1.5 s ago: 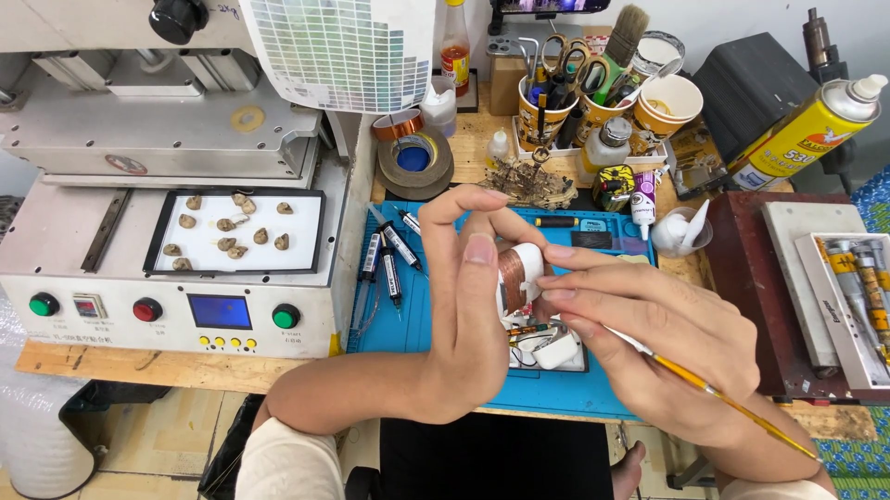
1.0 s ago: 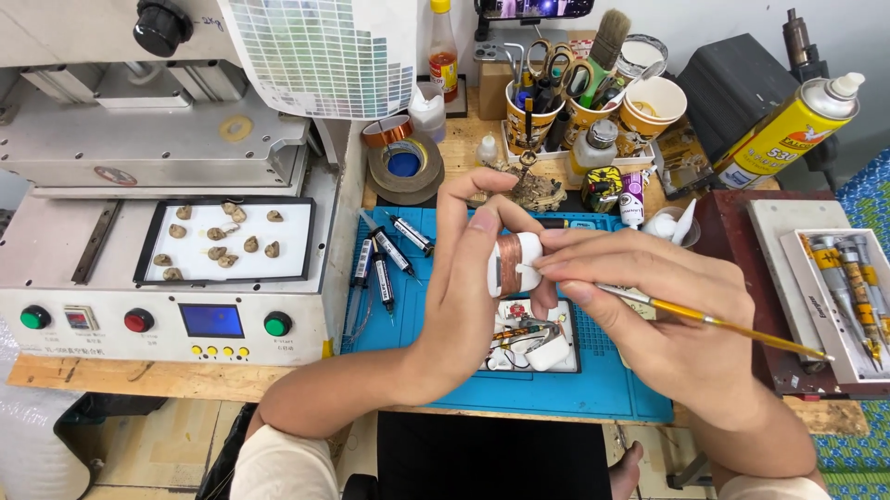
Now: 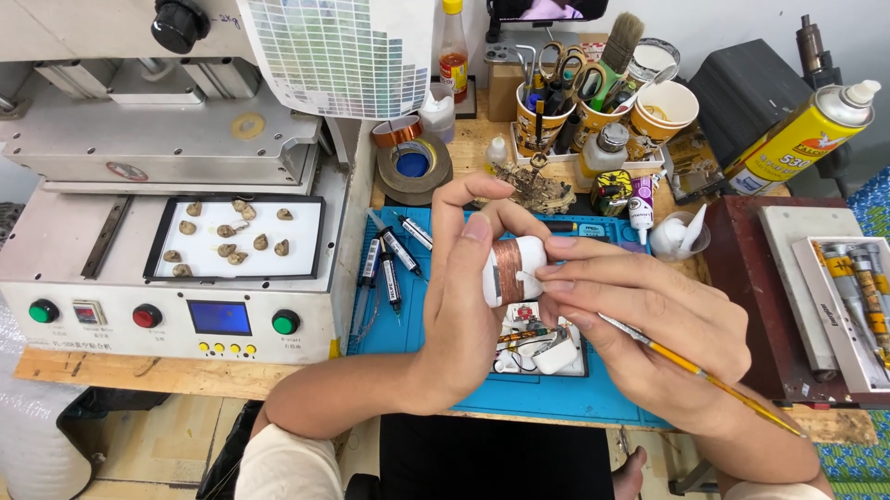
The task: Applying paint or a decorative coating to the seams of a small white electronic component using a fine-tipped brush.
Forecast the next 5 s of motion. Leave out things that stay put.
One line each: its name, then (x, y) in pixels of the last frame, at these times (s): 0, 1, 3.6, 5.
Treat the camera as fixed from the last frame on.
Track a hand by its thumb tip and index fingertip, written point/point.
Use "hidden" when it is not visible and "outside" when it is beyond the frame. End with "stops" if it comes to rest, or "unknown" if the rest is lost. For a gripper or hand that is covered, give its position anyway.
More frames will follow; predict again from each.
white earbud case wrapped with a copper-colored band: (513, 271) (512, 272) hidden outside
thin yellow-handled metal tool: (699, 372) (695, 378) outside outside
right hand: (567, 310)/(556, 288) (569, 309)/(557, 292) outside outside

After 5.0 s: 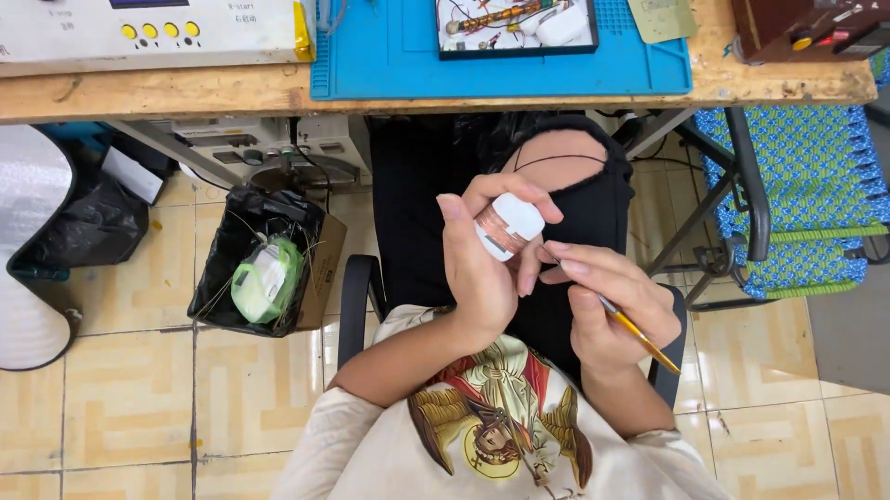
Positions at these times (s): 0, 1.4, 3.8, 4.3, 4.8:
white earbud case wrapped with a copper-colored band: (508, 226) (509, 232) hidden (536, 219) (531, 218)
thin yellow-handled metal tool: (634, 331) (612, 338) (644, 373) (667, 346) (661, 340)
left hand: (437, 197)/(533, 202) (457, 203)/(537, 214) unknown
right hand: (577, 290)/(566, 272) (542, 279)/(534, 273) (629, 389)/(596, 299) (575, 289)/(558, 269) (566, 266)/(548, 248)

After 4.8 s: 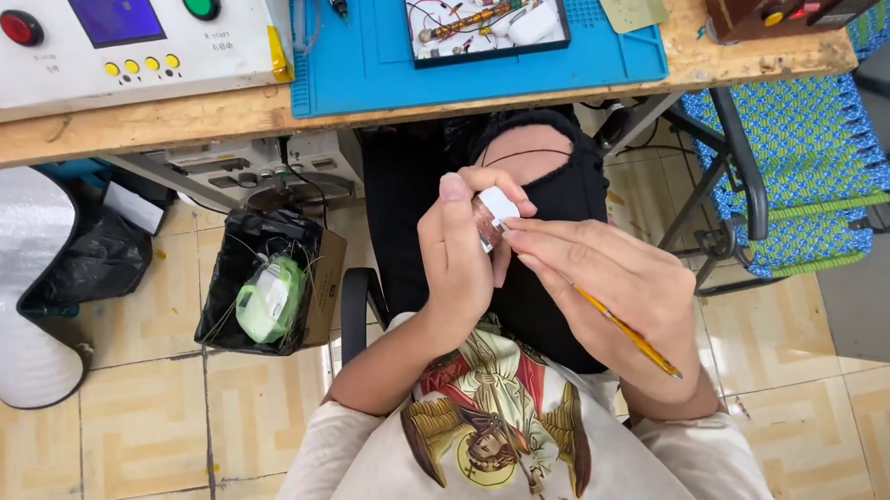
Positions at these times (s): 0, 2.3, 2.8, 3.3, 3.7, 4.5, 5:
white earbud case wrapped with a copper-colored band: (494, 217) hidden hidden (291, 234) (486, 66) outside outside
thin yellow-handled metal tool: (620, 325) hidden hidden hidden outside outside outside

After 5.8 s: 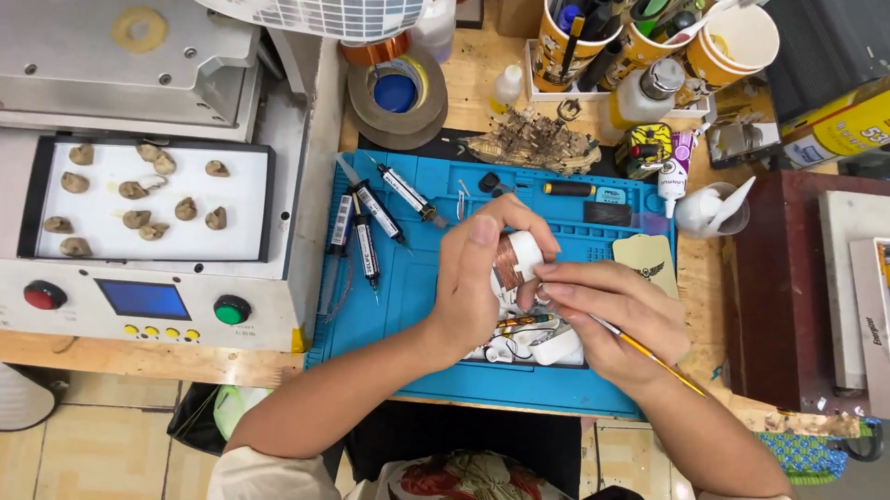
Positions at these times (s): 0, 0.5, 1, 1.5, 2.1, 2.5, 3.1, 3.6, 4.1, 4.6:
white earbud case wrapped with a copper-colored band: (516, 260) (517, 264) (516, 264) (515, 265) (516, 265) (514, 259) (513, 250) (478, 203) (485, 217) (489, 222)
thin yellow-handled metal tool: (645, 351) (641, 354) (641, 356) (641, 360) (631, 383) (605, 391) (638, 318) outside (650, 358) (595, 335)
left hand: (488, 215)/(554, 243) (492, 221)/(556, 249) (493, 225)/(556, 249) (489, 222)/(555, 249) (488, 225)/(553, 251) (481, 217)/(547, 249) (484, 201)/(542, 240) (451, 158)/(502, 190) (462, 168)/(517, 205) (459, 173)/(524, 210)
right hand: (554, 297)/(547, 285) (557, 302)/(541, 289) (555, 301)/(544, 290) (555, 300)/(543, 289) (556, 303)/(539, 292) (551, 301)/(523, 289) (545, 272)/(528, 259) (869, 200)/(834, 169) (630, 319)/(627, 305) (596, 420)/(566, 411)

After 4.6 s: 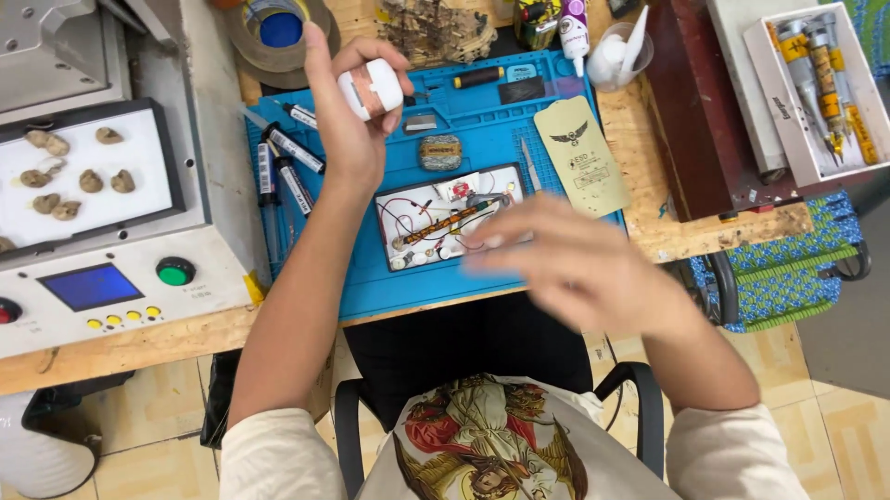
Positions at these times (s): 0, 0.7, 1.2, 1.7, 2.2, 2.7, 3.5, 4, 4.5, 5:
white earbud case wrapped with a copper-colored band: (370, 90) (358, 98) (370, 114) (375, 112) (363, 98) (395, 151) (368, 133) (369, 133) (376, 136) (379, 138)
orange and black patterned fine-tipped brush tool: (446, 224) (446, 224) (443, 207) (473, 194) (622, 57) (555, 140) (541, 152) (534, 171) (518, 201) (515, 178)
left hand: (314, 41)/(402, 71) (296, 60)/(395, 81) (301, 59)/(415, 97) (325, 53)/(417, 90) (308, 44)/(400, 72) (325, 108)/(448, 148) (289, 95)/(429, 137) (289, 98)/(430, 137) (305, 101)/(424, 138) (312, 100)/(427, 139)
right hand: (513, 235)/(473, 226) (463, 219)/(448, 198) (487, 196)/(471, 190) (536, 153)/(479, 157) (504, 120)/(498, 117) (485, 170)/(499, 139) (470, 176)/(476, 149) (467, 179)/(469, 151) (441, 185)/(446, 159) (439, 179)/(445, 159)

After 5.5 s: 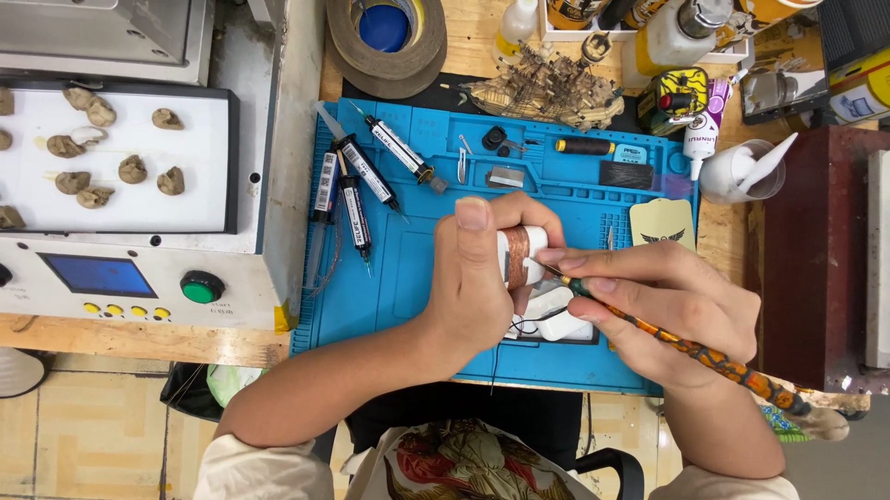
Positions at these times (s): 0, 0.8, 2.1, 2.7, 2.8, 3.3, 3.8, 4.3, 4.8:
white earbud case wrapped with a copper-colored band: (521, 257) (522, 266) (522, 254) (523, 258) (523, 255) (524, 275) stops
orange and black patterned fine-tipped brush tool: (688, 347) (714, 352) (653, 389) (692, 346) (699, 336) (707, 376) (699, 376) (707, 375) (711, 374)
left hand: (469, 206)/(560, 258) (470, 217)/(565, 266) (477, 222)/(556, 247) (485, 224)/(556, 250) (480, 212)/(559, 255) (465, 243)/(563, 270) (469, 246)/(566, 270) (479, 270)/(565, 273) (485, 278)/(562, 273)
right hand: (567, 306)/(601, 287) (604, 322)/(616, 292) (556, 315)/(580, 295) (567, 307)/(589, 285) (581, 299)/(597, 279) (589, 337)/(606, 307) (582, 339)/(600, 309) (593, 347)/(622, 313) (594, 347)/(618, 311)

